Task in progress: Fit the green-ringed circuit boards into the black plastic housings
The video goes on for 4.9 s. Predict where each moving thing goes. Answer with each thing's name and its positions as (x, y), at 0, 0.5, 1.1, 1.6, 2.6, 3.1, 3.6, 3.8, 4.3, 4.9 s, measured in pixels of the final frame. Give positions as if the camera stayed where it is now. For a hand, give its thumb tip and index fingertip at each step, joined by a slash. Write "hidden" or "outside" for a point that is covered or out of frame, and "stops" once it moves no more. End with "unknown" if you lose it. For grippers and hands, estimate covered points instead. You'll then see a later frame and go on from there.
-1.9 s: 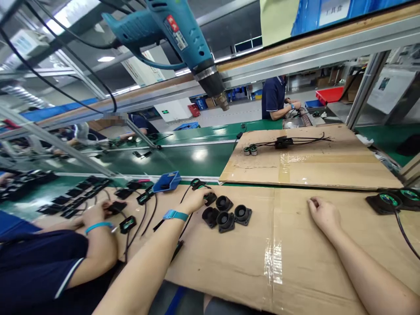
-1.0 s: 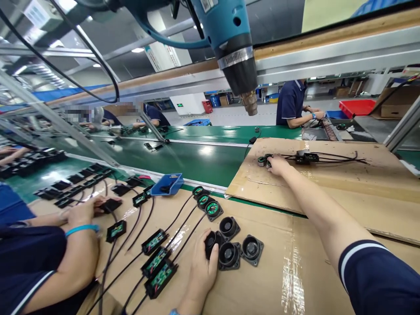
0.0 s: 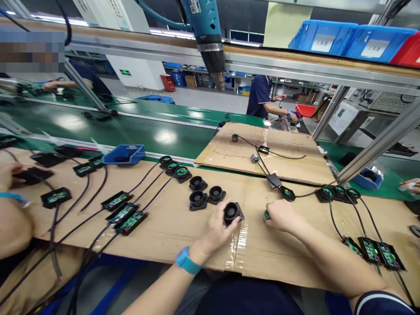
black plastic housing: (232, 213) (237, 206) (239, 206) (237, 210) (241, 213) (244, 218) (245, 220) stops
green-ringed circuit board with cable and box: (268, 214) (260, 203) stops
green-ringed circuit board with cable and box: (255, 158) (255, 159) (272, 161) (252, 223) (257, 211) (246, 213) (246, 215) stops
left hand: (234, 216)/(227, 200) (242, 209)/(234, 196) (243, 210)/(240, 197) (243, 214)/(235, 199) (246, 219)/(243, 204) (244, 221)/(246, 208) (250, 222)/(246, 211) (248, 221)/(246, 212) (247, 220)/(246, 212) (252, 223)/(246, 213)
right hand: (269, 217)/(270, 213) (253, 166)/(261, 168) (269, 166)/(278, 157) (253, 232)/(250, 214) (255, 219)/(257, 204) (245, 223)/(248, 209) (244, 225)/(245, 212) (243, 226)/(245, 212) (242, 228)/(244, 214) (247, 223)/(248, 214)

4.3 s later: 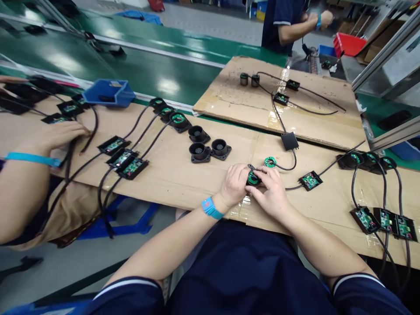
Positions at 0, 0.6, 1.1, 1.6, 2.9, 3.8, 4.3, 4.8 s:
left hand: (253, 179)/(253, 171) (258, 183)/(252, 172) (246, 186)/(250, 182) (253, 190)/(256, 174) (252, 188)/(252, 173) (252, 186)/(252, 175) (253, 186)/(252, 176) (249, 185)/(251, 176)
right hand: (248, 187)/(250, 173) (254, 183)/(254, 174) (251, 185)/(255, 182) (252, 191)/(258, 179) (254, 187)/(256, 170) (249, 191)/(249, 179) (248, 193)/(248, 177) (248, 191)/(244, 179)

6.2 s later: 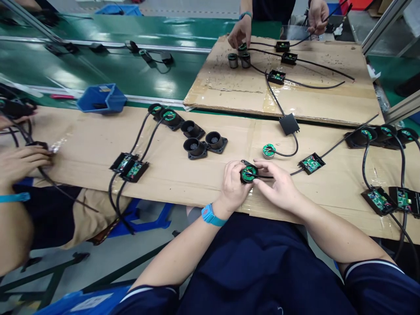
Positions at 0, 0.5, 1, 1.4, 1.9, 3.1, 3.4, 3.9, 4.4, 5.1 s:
black plastic housing: (248, 174) (252, 173) (258, 166) (253, 171) (253, 171) (121, 117) (133, 123) stops
black plastic housing: (215, 142) (215, 142) (215, 142) (215, 142) (215, 142) (215, 142) (215, 142) (221, 141) (245, 152) (257, 157)
green-ringed circuit board with cable and box: (268, 151) (268, 151) (268, 151) (268, 151) (268, 151) (261, 160) (260, 158) (263, 161) (274, 152) (263, 158)
green-ringed circuit board with cable and box: (249, 174) (251, 172) (261, 166) (252, 167) (252, 167) (114, 111) (126, 117) stops
left hand: (256, 178)/(247, 167) (262, 203)/(242, 156) (230, 185)/(226, 156) (240, 172)/(234, 160) (263, 166)/(253, 165) (122, 118)/(123, 113) (131, 115)/(121, 108) (226, 145)/(221, 138) (252, 158)/(241, 143) (258, 164)/(258, 149)
right hand: (255, 182)/(251, 165) (250, 179)/(247, 167) (252, 173)/(253, 162) (256, 181)/(258, 163) (258, 183)/(260, 173) (262, 165)/(259, 155) (261, 166)/(258, 155) (260, 167)/(262, 155) (270, 158)/(275, 143) (257, 164)/(265, 152)

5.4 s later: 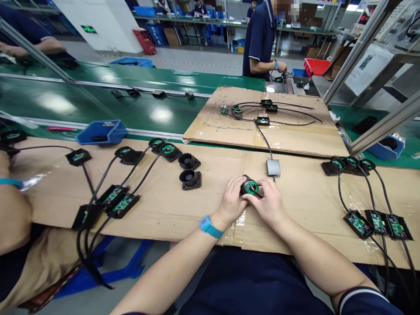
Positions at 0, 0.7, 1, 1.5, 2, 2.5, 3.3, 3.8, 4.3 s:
black plastic housing: (248, 189) (249, 189) (248, 189) (247, 189) (247, 190) (247, 191) (248, 191) (245, 188) (255, 181)
left hand: (245, 193)/(248, 180) (248, 194)/(249, 182) (253, 196)/(248, 181) (252, 196)/(246, 180) (252, 197)/(248, 180) (252, 197)/(250, 183) (254, 197)/(249, 182) (252, 203)/(246, 180) (237, 191)/(236, 175)
right hand: (245, 193)/(254, 184) (245, 194)/(256, 190) (244, 197)/(252, 186) (250, 195)/(248, 177) (251, 195)/(249, 177) (252, 195)/(246, 184) (247, 199)/(248, 181) (244, 197)/(249, 189) (250, 191)/(253, 185)

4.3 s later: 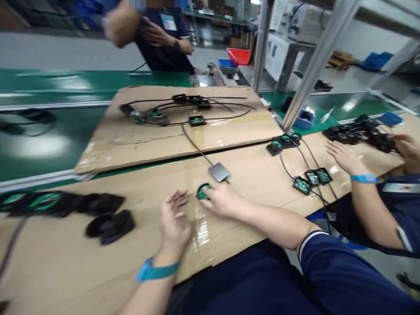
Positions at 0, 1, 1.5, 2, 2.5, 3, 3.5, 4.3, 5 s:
black plastic housing: (204, 192) (206, 196) (205, 197) (204, 198) (280, 169) (314, 118) (289, 145) stops
black plastic housing: (110, 227) (110, 227) (110, 227) (110, 227) (110, 227) (110, 227) (110, 227) (178, 183) (162, 181)
green-ringed circuit board with cable and box: (204, 192) (207, 197) (206, 197) (205, 198) (288, 162) (317, 114) (289, 144) stops
green-ringed circuit board with cable and box: hidden hidden hidden (141, 121) (141, 121) (141, 121) (141, 121) (141, 121) (129, 127)

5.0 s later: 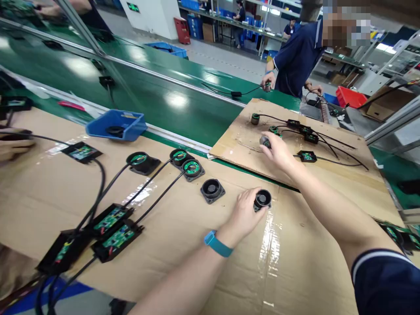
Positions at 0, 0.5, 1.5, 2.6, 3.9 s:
black plastic housing: (262, 200) (261, 203) (276, 242) (274, 242) (285, 231)
green-ringed circuit board with cable and box: (265, 141) (287, 256) (290, 252) (277, 239) (288, 227)
left hand: (263, 206)/(263, 190) (270, 212)/(264, 199) (283, 257)/(288, 241) (288, 263)/(287, 242) (289, 277)/(274, 225)
right hand: (261, 147)/(262, 135) (283, 267)/(280, 246) (294, 273)/(302, 253) (289, 266)/(290, 249) (293, 254)/(290, 238)

